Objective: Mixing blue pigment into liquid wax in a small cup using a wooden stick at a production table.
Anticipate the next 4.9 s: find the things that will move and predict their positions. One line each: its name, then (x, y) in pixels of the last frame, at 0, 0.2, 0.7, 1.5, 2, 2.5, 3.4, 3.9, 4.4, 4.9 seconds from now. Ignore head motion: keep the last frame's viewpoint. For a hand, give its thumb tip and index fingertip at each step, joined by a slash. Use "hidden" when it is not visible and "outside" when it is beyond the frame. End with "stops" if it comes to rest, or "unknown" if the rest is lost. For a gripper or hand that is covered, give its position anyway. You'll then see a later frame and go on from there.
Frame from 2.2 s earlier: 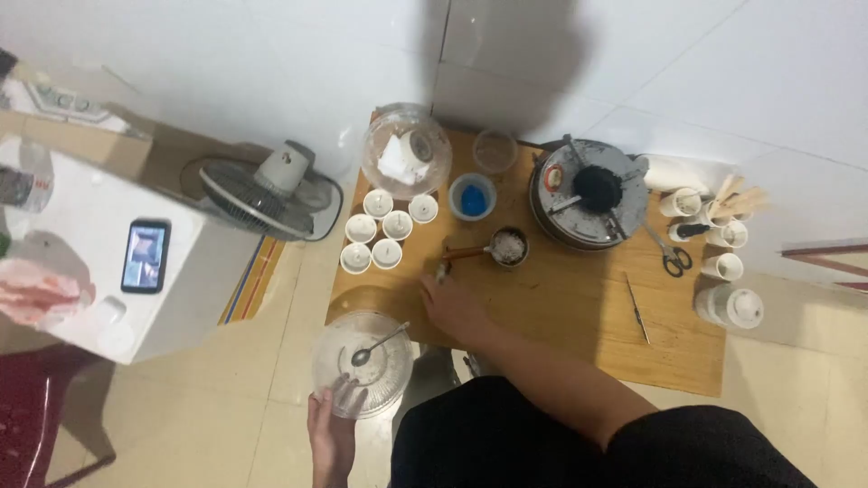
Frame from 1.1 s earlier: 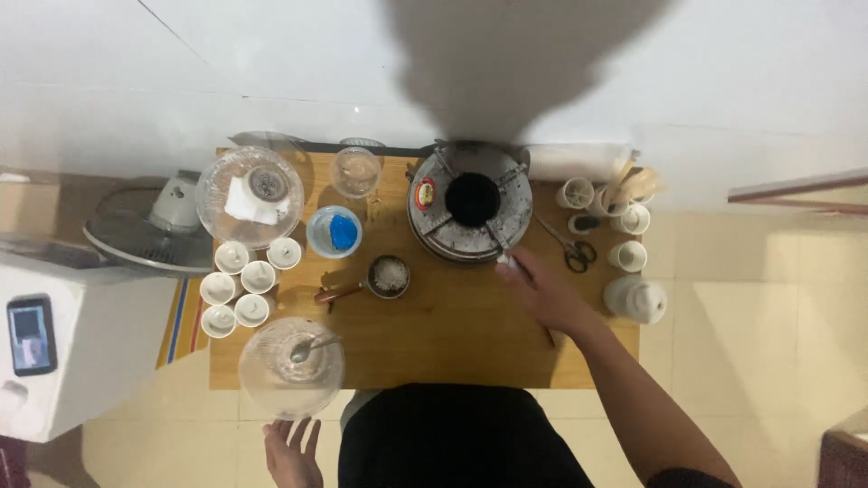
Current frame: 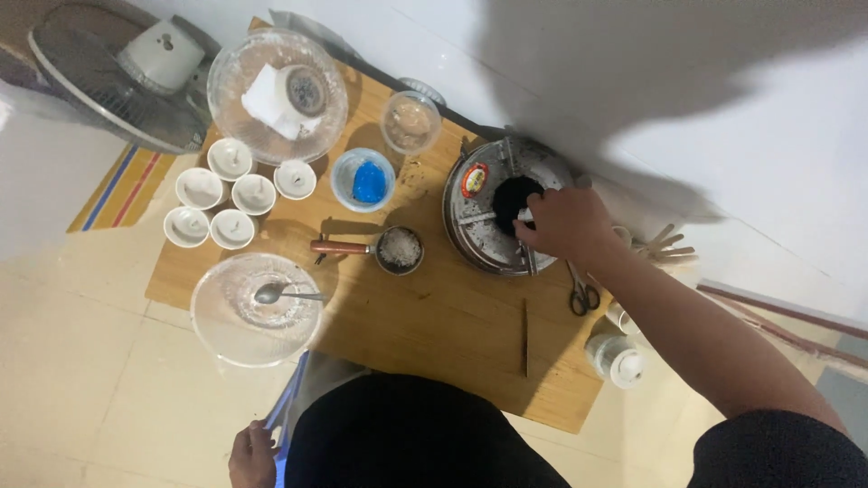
white lighter: (525, 216) (520, 216) (516, 281) (510, 382) (529, 409) (552, 407) (557, 369) (576, 270) (564, 276) (565, 275)
small metal pan with wooden handle: (397, 249) (397, 249) (397, 249) (397, 249) (397, 249) (394, 253) (471, 252) (450, 267) (434, 269) (432, 276)
left hand: (252, 424)/(265, 425) (252, 432)/(268, 437) (243, 435)/(270, 436) (251, 426)/(242, 438) (342, 261)/(349, 245) (340, 269)/(343, 260) (431, 286)/(427, 276) (421, 320)/(411, 299) (408, 329)/(395, 306) (402, 333)/(391, 311)
right hand: (515, 222)/(548, 216) (514, 222)/(547, 222) (522, 233)/(567, 236) (506, 392)/(507, 402) (518, 413)/(514, 418) (546, 404)/(537, 408) (554, 363)/(547, 371) (551, 255)/(560, 255) (532, 263)/(543, 285) (537, 262)/(546, 283)

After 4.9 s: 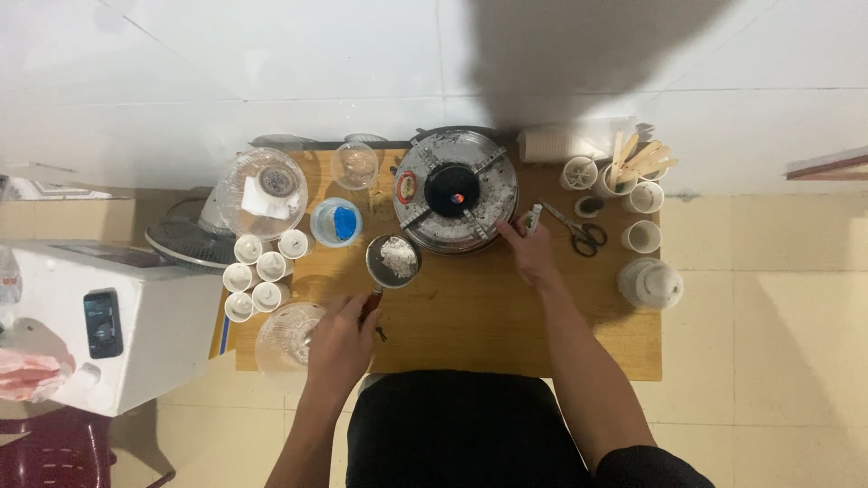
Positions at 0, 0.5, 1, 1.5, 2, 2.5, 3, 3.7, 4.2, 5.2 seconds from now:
white lighter: (534, 217) (523, 257) (518, 285) (521, 290) (522, 293) (522, 294) (521, 294) (516, 295) (525, 266) (509, 180)
small metal pan with wooden handle: (393, 262) (405, 260) (438, 262) (438, 261) (438, 262) (438, 263) (439, 260) (438, 261) (437, 262) (434, 252)
round metal stove: (454, 190) (443, 236) (438, 256) (437, 257) (436, 258) (436, 258) (436, 258) (436, 258) (436, 258) (433, 249)
left hand: (377, 312)/(368, 300) (389, 309)/(379, 300) (421, 307)/(413, 301) (431, 306)/(423, 303) (431, 306)/(423, 302) (433, 306)/(421, 300) (432, 310)/(421, 302) (429, 312)/(420, 303) (429, 316)/(419, 313) (411, 302)/(402, 304)
right hand: (502, 217)/(522, 232) (490, 262)/(514, 272) (488, 290)/(509, 302) (490, 296)/(512, 308) (493, 296)/(512, 308) (494, 298)/(514, 311) (496, 295)/(513, 312) (495, 297)/(511, 312) (512, 270)/(522, 283) (488, 202)/(497, 201)

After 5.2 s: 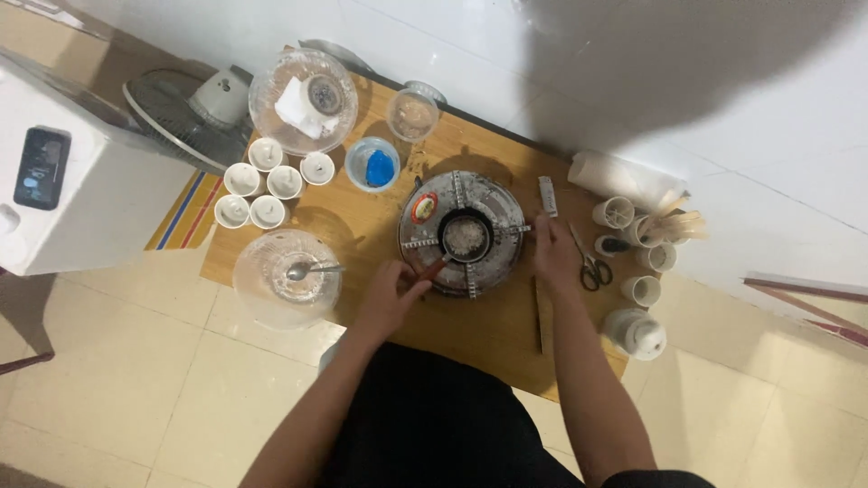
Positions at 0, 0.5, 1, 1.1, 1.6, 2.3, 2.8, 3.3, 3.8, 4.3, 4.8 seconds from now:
large clear plastic bowl: (286, 278) (286, 278) (286, 278) (286, 278) (286, 278) (286, 278) (286, 278) (286, 278) (289, 278) (315, 286) (433, 366)
metal spoon: (308, 270) (308, 270) (308, 270) (308, 270) (308, 270) (308, 270) (308, 270) (308, 270) (306, 274) (368, 313) (442, 359)
small metal pan with wooden handle: (464, 239) (475, 244) (476, 249) (474, 248) (471, 249) (481, 248) (477, 250) (473, 246) (468, 247) (478, 250) (492, 257)
round metal stove: (461, 235) (472, 238) (475, 247) (474, 245) (471, 247) (480, 243) (478, 247) (487, 258) stops
left hand: (429, 279)/(414, 276) (421, 257)/(415, 247) (423, 232)/(424, 225) (423, 231)/(424, 224) (403, 247)/(421, 234) (424, 249)/(428, 235) (416, 254)/(423, 244) (416, 250)/(424, 237) (419, 255)/(416, 256) (425, 252)/(425, 249) (433, 251)/(436, 252)
right hand: (538, 212)/(538, 213) (535, 267)/(534, 258) (509, 303)/(531, 286) (506, 305)/(531, 289) (491, 324)/(513, 313) (511, 311)/(528, 289) (509, 307)/(526, 290) (455, 323)/(455, 326) (365, 314)/(371, 305) (378, 311)/(383, 300) (477, 387)/(472, 378)

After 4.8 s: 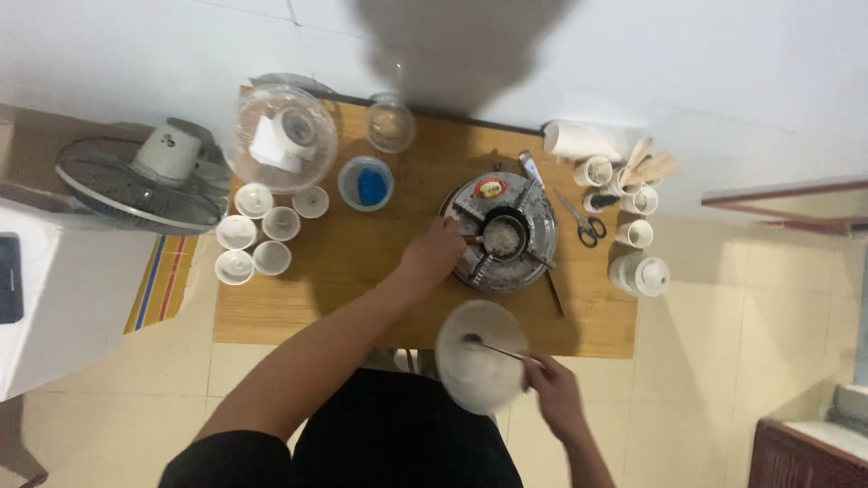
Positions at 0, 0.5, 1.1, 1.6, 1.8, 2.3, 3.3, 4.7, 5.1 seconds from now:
large clear plastic bowl: (481, 355) (566, 226) (441, 139) (440, 151) stops
metal spoon: (488, 346) (572, 211) (454, 133) hidden hidden hidden (449, 145) stops
small metal pan with wooden handle: (502, 239) (497, 252) (508, 247) (508, 248) (504, 250) (505, 249) (511, 249) (499, 253) (486, 259)
small clear plastic cup: (391, 127) (391, 127) (391, 127) (391, 127) (391, 127) (376, 113) (627, 234) (348, 123) (349, 127)
left hand: (446, 248)/(447, 249) (454, 268)/(455, 254) (450, 272)/(454, 257) (450, 280)/(456, 258) (455, 277)/(461, 247) (461, 271)/(465, 246) (453, 272)/(461, 256) (455, 274)/(458, 246) (459, 265)/(451, 256)
right hand: (528, 362)/(518, 355) (620, 234)/(609, 236) (495, 133)/(496, 157) (460, 125)/(461, 118) (377, 131)/(365, 94) (375, 126)/(350, 71) (633, 261)/(661, 205) (348, 154)/(338, 89) (345, 208)/(323, 147)

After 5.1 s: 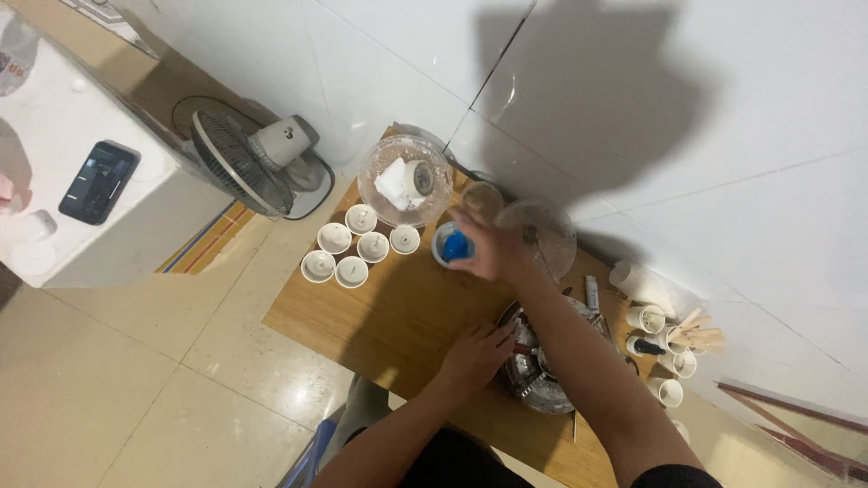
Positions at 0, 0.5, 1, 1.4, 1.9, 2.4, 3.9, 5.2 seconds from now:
large clear plastic bowl: (538, 241) (538, 241) (538, 241) (538, 241) (516, 227) (497, 218) stops
metal spoon: (534, 244) (534, 244) (534, 244) (534, 244) (521, 233) (494, 228) stops
small metal pan with wooden handle: (541, 358) (553, 353) (551, 355) (545, 356) (557, 352) (569, 350) (558, 351) (517, 335)
round metal stove: (549, 355) (549, 355) (549, 355) (549, 355) (549, 355) (549, 355) (536, 341) (513, 339)
plastic cup of blue pigment: (454, 244) (479, 208) (467, 218) (448, 264) (448, 264) (448, 264) (448, 264) (431, 265)
left hand: (513, 351)/(510, 340) (511, 353)/(510, 340) (512, 350)/(507, 340) (513, 351)/(510, 341) (514, 352)/(513, 341) (514, 352)/(512, 341) (512, 354)/(512, 339) (462, 337)/(469, 326)
right hand: (447, 261)/(451, 206) (465, 232)/(476, 176) (461, 240)/(467, 191) (461, 282)/(461, 236) (534, 243)/(546, 250) (487, 267)/(489, 275) (610, 409)/(603, 391) (427, 287)/(429, 235)

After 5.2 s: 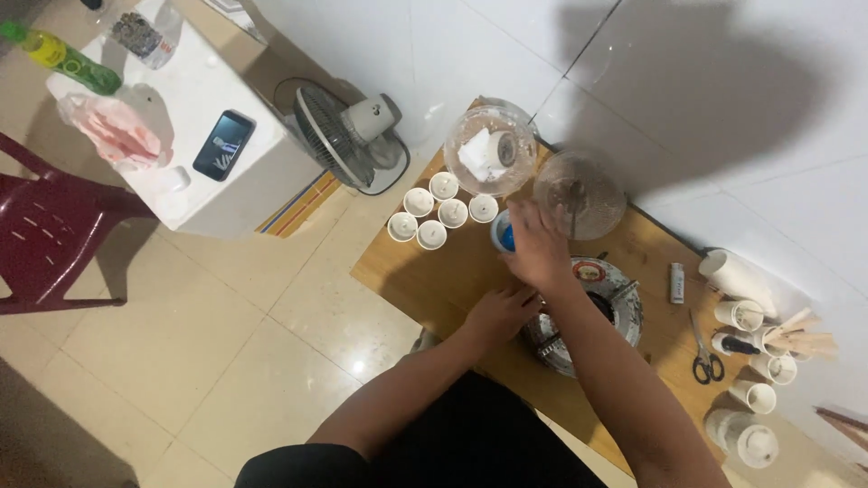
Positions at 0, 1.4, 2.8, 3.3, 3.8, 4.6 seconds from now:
small metal pan with wooden handle: (590, 312) (587, 319) (590, 316) (577, 310) (580, 309) (570, 305)
round metal stove: (586, 314) (586, 314) (580, 314) (570, 308) stops
plastic cup of blue pigment: (509, 233) (748, 340) (708, 406) stops
thin dark stick: (646, 403) (646, 403) (646, 403) (652, 385) (657, 391) hidden
right hand: (504, 253)/(511, 202) (728, 359)/(786, 319) (634, 367)/(636, 346) (657, 417)/(651, 423) (660, 409)/(658, 416) (685, 296)/(688, 296)

